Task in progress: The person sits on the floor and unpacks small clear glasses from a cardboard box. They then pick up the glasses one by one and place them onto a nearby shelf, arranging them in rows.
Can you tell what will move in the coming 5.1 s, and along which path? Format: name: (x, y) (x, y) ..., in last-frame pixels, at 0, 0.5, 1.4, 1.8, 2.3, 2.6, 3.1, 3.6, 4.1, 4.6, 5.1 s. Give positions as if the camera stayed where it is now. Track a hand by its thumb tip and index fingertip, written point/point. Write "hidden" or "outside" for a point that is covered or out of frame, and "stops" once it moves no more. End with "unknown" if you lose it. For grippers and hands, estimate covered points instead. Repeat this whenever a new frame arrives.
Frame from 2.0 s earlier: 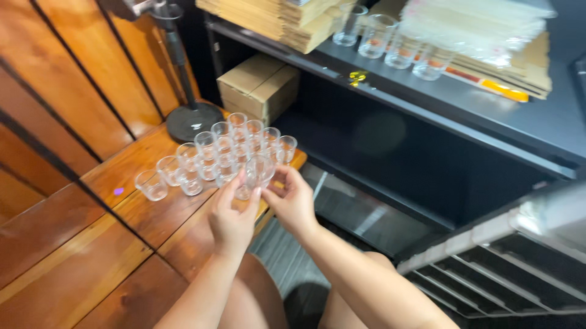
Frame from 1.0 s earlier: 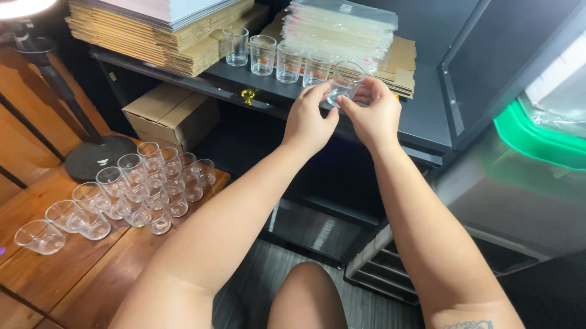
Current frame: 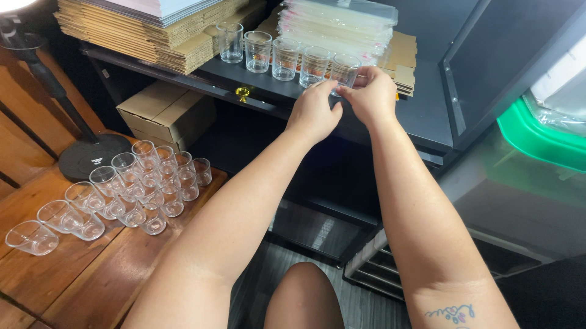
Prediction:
left hand: (337, 104)/(335, 85) (340, 104)/(341, 85) (315, 141)/(313, 113) (226, 203)/(213, 171) (131, 264)/(117, 249) (85, 280)/(78, 263) (47, 266)/(43, 254) (39, 250)/(11, 235) (53, 249)/(24, 233) (48, 253)/(19, 238) (46, 256)/(17, 240)
right hand: (339, 90)/(359, 71) (339, 91)/(359, 71) (307, 125)/(317, 104) (204, 189)/(207, 166) (108, 266)/(108, 246) (72, 278)/(69, 263) (46, 270)/(55, 246) (40, 272)/(69, 228) (45, 271)/(65, 226) (47, 275)/(61, 231) (48, 277)/(61, 232)

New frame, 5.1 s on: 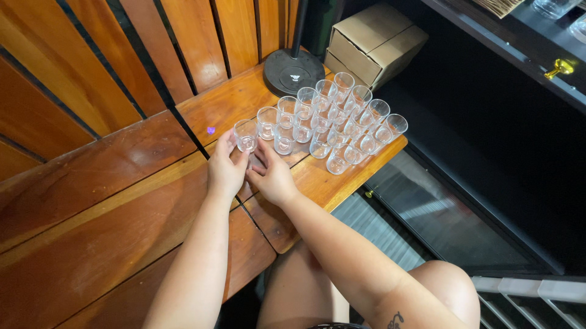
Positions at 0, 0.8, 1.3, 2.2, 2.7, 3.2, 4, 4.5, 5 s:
small clear glass: (245, 136) (246, 137) (247, 138) (264, 130) (409, 110) outside outside outside outside
left hand: (248, 153)/(232, 130) (248, 154)/(233, 130) (248, 155)/(234, 130) (270, 148)/(250, 128) (405, 137)/(402, 109) outside outside outside outside
right hand: (247, 173)/(261, 137) (247, 173)/(261, 138) (247, 173)/(261, 139) (268, 155)/(283, 128) (389, 132)/(418, 105) outside outside outside outside

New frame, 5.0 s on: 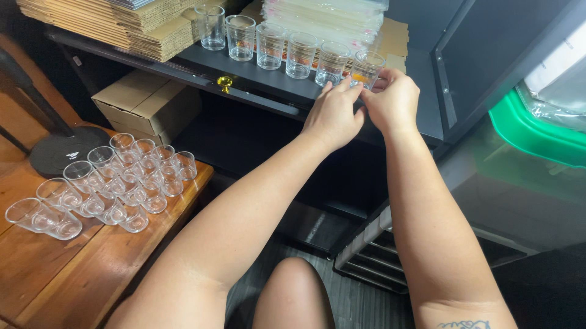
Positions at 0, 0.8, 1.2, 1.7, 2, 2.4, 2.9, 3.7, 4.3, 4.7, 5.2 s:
small clear glass: (61, 223) (61, 223) (61, 223) (61, 223) (61, 223) (61, 223) (61, 223) (61, 223) (59, 227) (45, 209) (140, 107)
left hand: (362, 110)/(360, 85) (316, 172)/(311, 136) (218, 230)/(205, 199) (139, 260)/(128, 248) (126, 275)/(115, 262) (130, 284)/(126, 274) (129, 281)/(125, 278) (64, 239)/(42, 231) (68, 237)/(44, 229) (55, 223)/(22, 215) (142, 135)/(113, 108)
right hand: (358, 89)/(379, 74) (309, 147)/(325, 123) (208, 208)/(214, 185) (130, 262)/(127, 241) (115, 278)/(106, 259) (119, 282)/(104, 270) (116, 283)/(100, 273) (72, 256)/(87, 218) (67, 251)/(80, 216) (63, 226)/(73, 197) (148, 128)/(163, 106)

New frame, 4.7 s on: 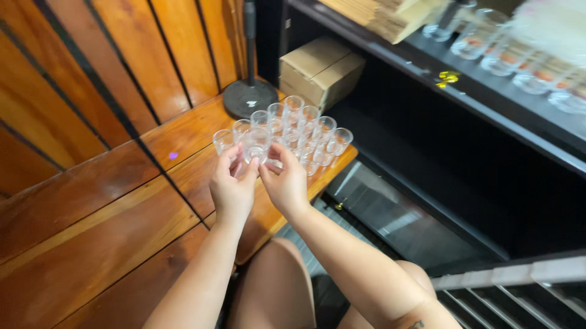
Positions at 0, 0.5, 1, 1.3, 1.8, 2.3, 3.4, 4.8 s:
small clear glass: (255, 146) (383, 84) (464, 34) (459, 29) (458, 31) (455, 32) (450, 38) (450, 38)
left hand: (258, 160)/(241, 146) (371, 110)/(365, 80) (445, 61)/(448, 29) (435, 53)/(446, 17) (437, 55)/(454, 21) (436, 59)/(436, 24) (278, 207)/(278, 196) (270, 207)/(269, 200)
right hand: (260, 164)/(272, 143) (375, 105)/(397, 88) (451, 55)/(472, 42) (467, 50)/(458, 35) (459, 52)/(452, 39) (464, 52)/(469, 36) (280, 217)/(277, 198) (275, 231)/(268, 201)

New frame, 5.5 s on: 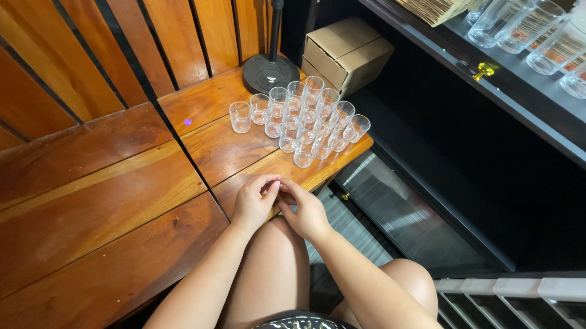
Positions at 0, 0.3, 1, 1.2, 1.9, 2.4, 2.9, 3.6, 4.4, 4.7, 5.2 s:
small clear glass: (240, 117) (240, 117) (240, 117) (240, 117) (240, 117) (240, 117) (240, 117) (240, 117) (242, 117) (240, 118) (280, 106)
left hand: (277, 183)/(279, 178) (277, 183)/(279, 179) (279, 186)/(279, 180) (279, 187)/(278, 180) (279, 187)/(279, 180) (279, 188)/(279, 179) (279, 188)/(279, 180) (251, 145)/(250, 139) (242, 127)/(230, 109) (241, 130)/(228, 113) (282, 123)/(263, 100)
right hand: (279, 206)/(276, 177) (278, 205)/(276, 177) (280, 206)/(278, 179) (281, 205)/(278, 179) (281, 205)/(277, 179) (280, 205)/(278, 179) (280, 205)/(277, 179) (253, 160)/(255, 142) (238, 144)/(257, 118) (238, 147)/(255, 119) (281, 130)/(298, 106)

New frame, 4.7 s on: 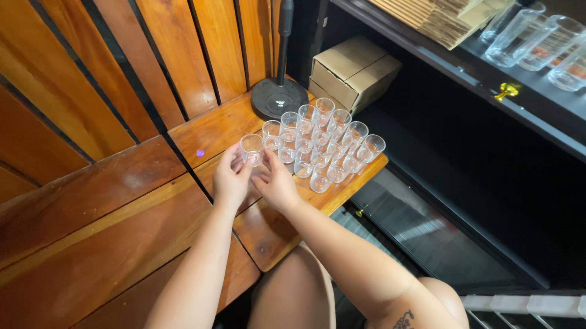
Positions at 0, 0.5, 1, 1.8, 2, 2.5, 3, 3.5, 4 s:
small clear glass: (252, 149) (298, 141) (436, 124) (580, 51) (571, 50) (564, 49) (567, 60) (568, 66) (568, 66)
left hand: (253, 161)/(239, 144) (300, 157)/(280, 136) (425, 138)/(417, 111) (555, 81)/(548, 60) (546, 79)/(548, 57) (541, 81)/(541, 55) (547, 89)/(547, 65) (528, 101)/(529, 71) (404, 234)/(405, 218)
right hand: (252, 179)/(267, 148) (298, 163)/(314, 137) (420, 144)/(446, 121) (554, 81)/outside (552, 78)/(583, 64) (544, 78)/(576, 65) (552, 76)/outside outside (410, 223)/(411, 214)

